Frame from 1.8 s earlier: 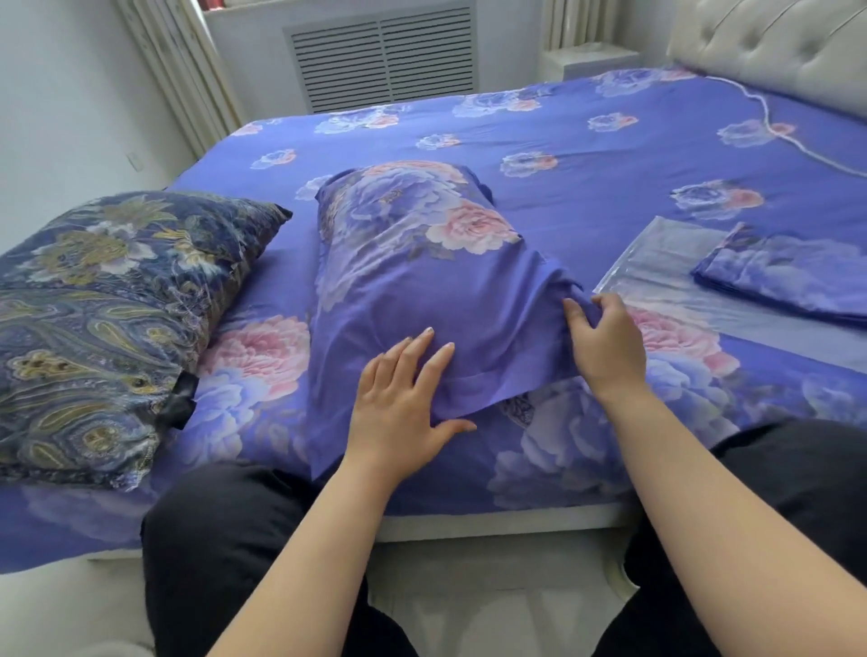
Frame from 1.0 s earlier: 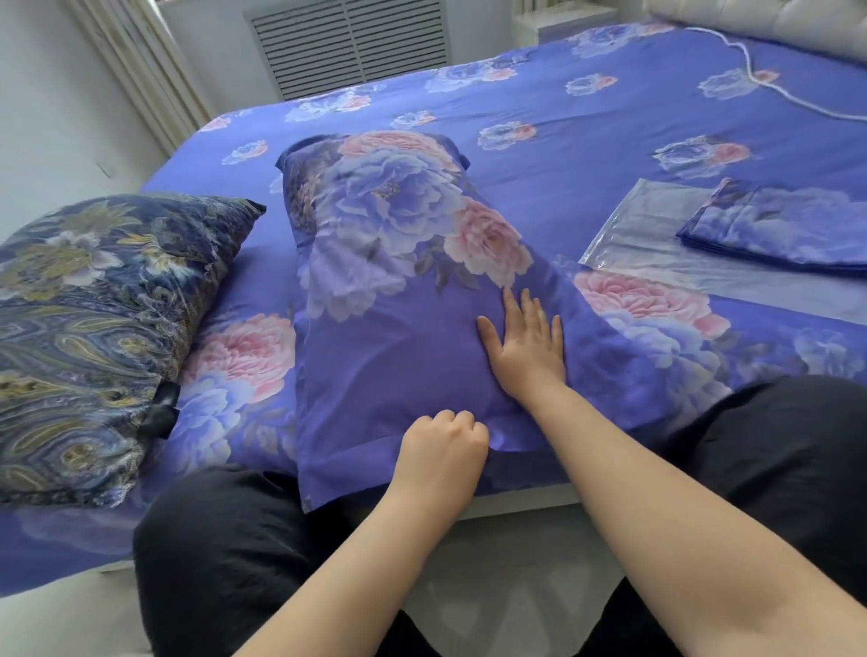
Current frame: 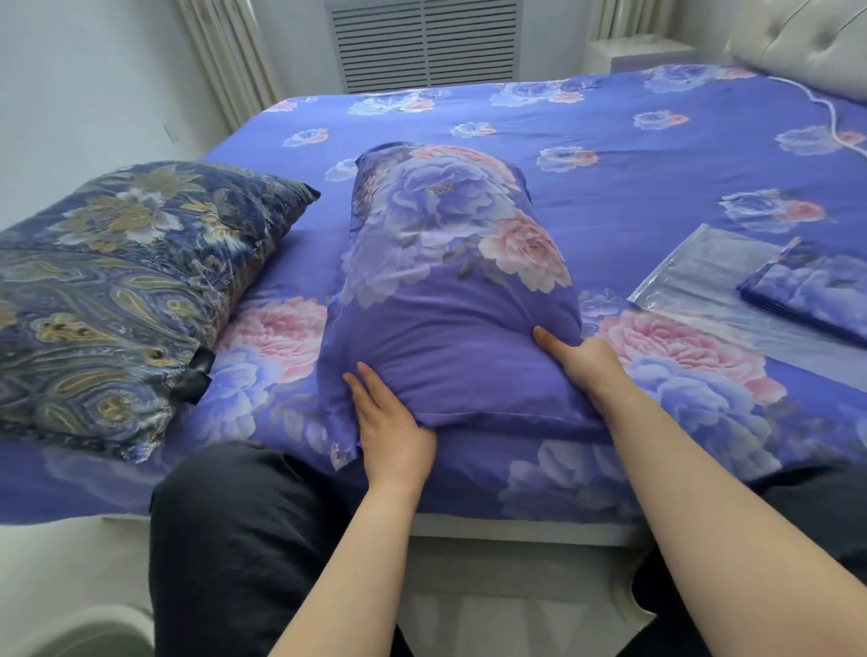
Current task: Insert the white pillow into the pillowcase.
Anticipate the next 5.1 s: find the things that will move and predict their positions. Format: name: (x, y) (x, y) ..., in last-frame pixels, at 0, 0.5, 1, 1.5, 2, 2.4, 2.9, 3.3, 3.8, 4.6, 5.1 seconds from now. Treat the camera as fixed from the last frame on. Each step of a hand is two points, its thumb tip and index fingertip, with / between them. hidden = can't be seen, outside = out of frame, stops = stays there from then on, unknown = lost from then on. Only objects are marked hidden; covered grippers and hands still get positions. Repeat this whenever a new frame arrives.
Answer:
purple floral pillowcase: (447, 284) (574, 236) (520, 191) (416, 190) (401, 206) (403, 212) (399, 208) (407, 209) (380, 200) (419, 193) (431, 207)
white pillow: hidden hidden (526, 272) (432, 290) (469, 288) (467, 292) (452, 290) (463, 276) (463, 270) (485, 262) (498, 274)
left hand: (418, 415)/(362, 365) (514, 367)/(514, 352) (436, 282)/(443, 246) (375, 335)/(351, 309) (423, 385)/(414, 350) (334, 338)/(356, 366) (327, 348)/(352, 361) (343, 390)/(329, 402) (408, 350)/(397, 328) (444, 348)/(429, 335) (400, 295)/(417, 280)
right hand: (536, 326)/(556, 346) (582, 229)/(591, 230) (440, 295)/(451, 266) (471, 320)/(499, 344) (553, 281)/(562, 239) (395, 426)/(385, 348) (419, 391)/(433, 318) (429, 318)/(449, 314) (453, 235)/(461, 249) (426, 274)/(418, 258) (435, 336)/(423, 321)

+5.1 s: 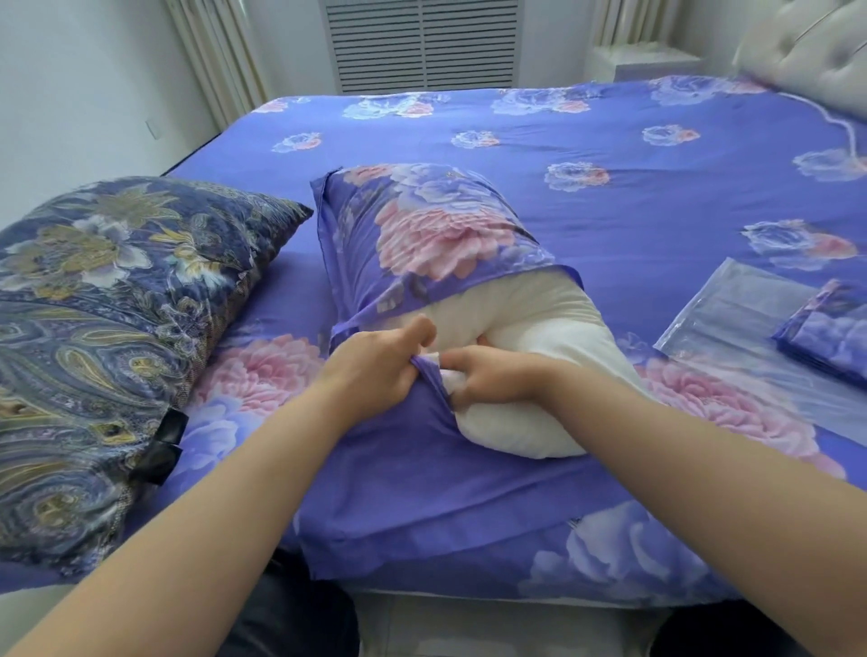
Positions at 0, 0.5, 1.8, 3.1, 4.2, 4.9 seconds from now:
purple floral pillowcase: (447, 257) (447, 253) (452, 424) (496, 337) (487, 380) (481, 376)
white pillow: (522, 332) (506, 351) (459, 283) hidden (522, 316) (517, 329)
left hand: (409, 359)/(429, 342) (418, 395)/(448, 355) (418, 296)/(412, 255) (461, 309)/(460, 289) (571, 464)/(563, 454) (532, 401)/(523, 414)
right hand: (448, 404)/(433, 383) (557, 349)/(571, 334) (523, 312)/(488, 324) (631, 415)/(639, 456) (656, 491)/(648, 494) (580, 508)/(571, 447)

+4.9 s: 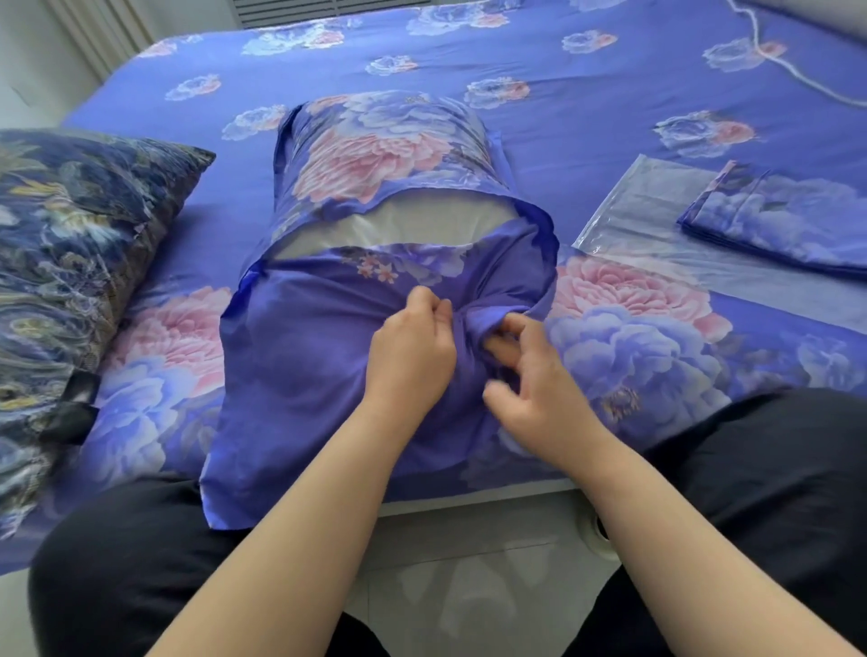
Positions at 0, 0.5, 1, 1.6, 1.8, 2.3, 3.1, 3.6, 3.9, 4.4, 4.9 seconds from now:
purple floral pillowcase: (386, 278) (388, 253) (398, 266) (396, 270) (393, 264) (414, 245) (410, 256) (431, 250) (422, 251) (411, 259) (390, 265)
white pillow: (413, 224) (408, 217) (417, 230) (409, 235) (405, 231) (380, 220) hidden hidden hidden (379, 217) (379, 217)
left hand: (440, 295)/(434, 310) (420, 263)/(426, 286) (442, 269)/(435, 286) (453, 291)/(438, 298) (474, 279)/(453, 251) (532, 221)/(516, 217) (413, 158)/(400, 175) (358, 277)/(332, 250) (320, 350)/(296, 338) (350, 397)/(343, 397) (283, 348)/(281, 350)
right hand: (492, 384)/(479, 331) (471, 394)/(463, 331) (513, 386)/(564, 388) (506, 394)/(550, 410) (535, 309)/(551, 325) (487, 354)/(512, 311) (451, 281)/(501, 258) (563, 243)/(558, 217) (362, 395)/(364, 352) (367, 351)/(392, 353) (337, 315)/(366, 307)

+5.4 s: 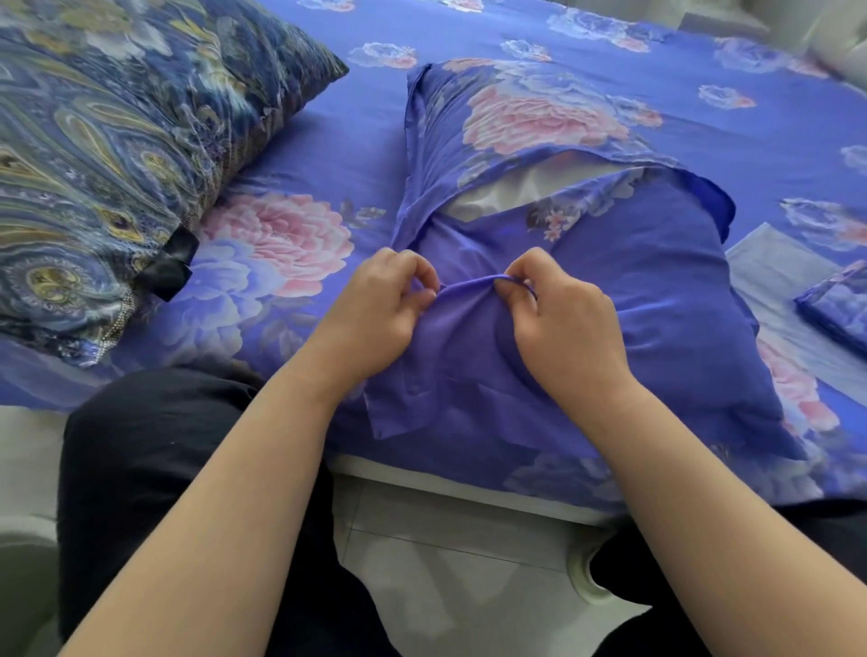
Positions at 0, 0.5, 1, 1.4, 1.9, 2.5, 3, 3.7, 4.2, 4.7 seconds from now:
purple floral pillowcase: (562, 237) (569, 238) (576, 238) (564, 235) (556, 229) (551, 229) (539, 252) (538, 255) (575, 245) (587, 253)
white pillow: (522, 187) (522, 187) (535, 207) (532, 206) (524, 194) hidden hidden hidden (588, 190) (621, 174)
left hand: (427, 292)/(432, 287) (448, 273)/(443, 274) (499, 295)/(459, 308) (487, 297)/(467, 287) (447, 374)/(461, 308) (441, 384)/(452, 377) (465, 307)/(413, 340) (499, 353)/(486, 321) (440, 282)/(389, 316) (571, 247)/(559, 219)
right hand: (499, 273)/(509, 279) (491, 257)/(500, 262) (523, 271)/(528, 269) (520, 260)/(527, 263) (462, 245)/(483, 249) (498, 122)/(526, 108) (464, 186)/(489, 173) (490, 205)/(513, 185) (641, 254)/(650, 219) (659, 250)/(651, 228)

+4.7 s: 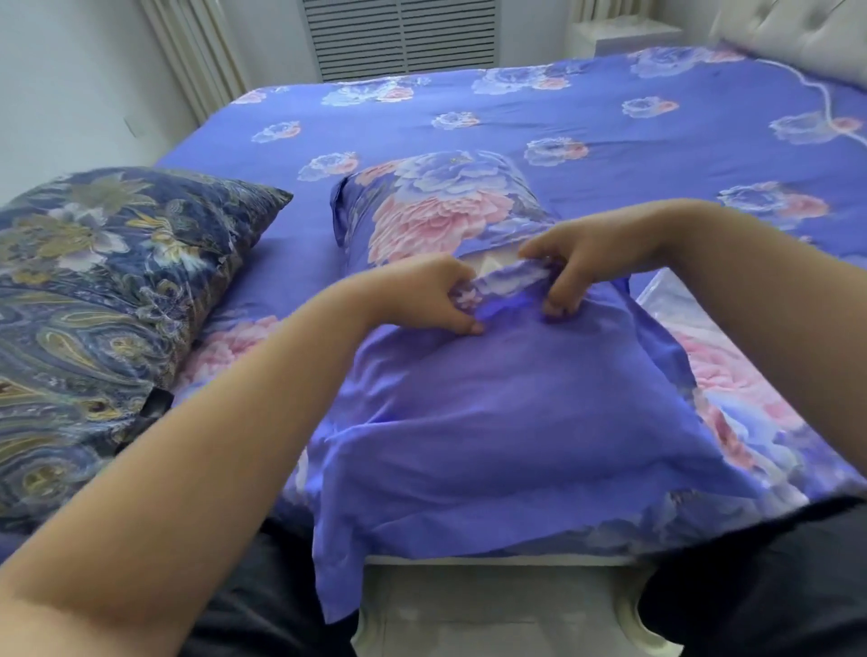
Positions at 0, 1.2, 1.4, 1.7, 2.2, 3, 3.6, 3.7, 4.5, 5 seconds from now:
purple floral pillowcase: (488, 332) (472, 305) (468, 305) (470, 309) (464, 311) (467, 317) (463, 319) (465, 321) (471, 325) (477, 319)
left hand: (476, 328)/(456, 308) (394, 250)/(386, 245) (381, 257)/(369, 253) (341, 288)/(339, 288) (337, 264)/(339, 262) (380, 318)/(380, 281) (343, 279)/(345, 273) (350, 288)/(349, 285) (314, 371)/(320, 365) (339, 299)/(346, 268)
right hand: (547, 315)/(531, 300) (551, 231)/(547, 233) (546, 229)/(553, 231) (569, 246)/(556, 242) (561, 222)/(570, 232) (526, 269)/(542, 278) (536, 262)/(565, 265) (559, 260)/(587, 263) (583, 288)/(595, 288) (597, 264)/(585, 242)

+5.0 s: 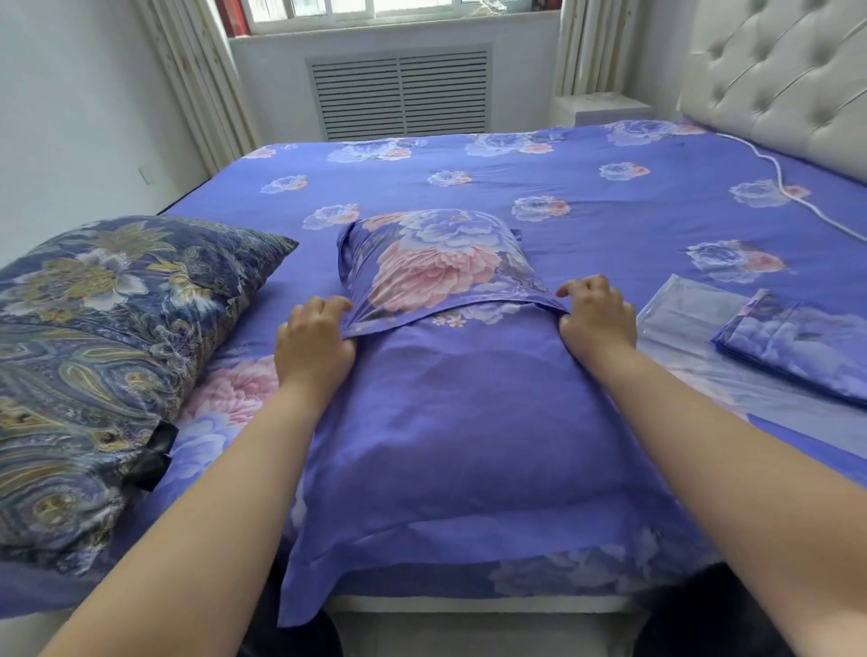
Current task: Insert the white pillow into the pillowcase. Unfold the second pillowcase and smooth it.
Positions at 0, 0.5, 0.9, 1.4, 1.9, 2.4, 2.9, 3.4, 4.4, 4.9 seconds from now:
purple floral pillowcase: (467, 359) (468, 361) (461, 354) (514, 344) (473, 352) (489, 380) (519, 352) (681, 177) (678, 208) (678, 208)
folded purple floral pillowcase: (799, 343) (799, 343) (799, 343) (799, 343) (799, 343) (799, 343) (799, 343) (799, 343) (851, 355) (620, 410)
left hand: (341, 339)/(349, 311) (351, 357)/(359, 354) (443, 327)/(423, 304) (431, 318)/(422, 310) (332, 262)/(348, 252) (444, 395)/(394, 357) (433, 358)/(423, 345) (524, 326)/(518, 309) (531, 398)/(533, 396) (564, 358)/(554, 352)
right hand: (575, 311)/(564, 292) (581, 326)/(567, 321) (484, 308)/(519, 296) (560, 269)/(555, 265) (453, 326)/(460, 309) (512, 394)/(566, 344) (589, 289)/(587, 303) (650, 252)/(697, 225) (786, 355)/(792, 346) (560, 341)/(582, 349)

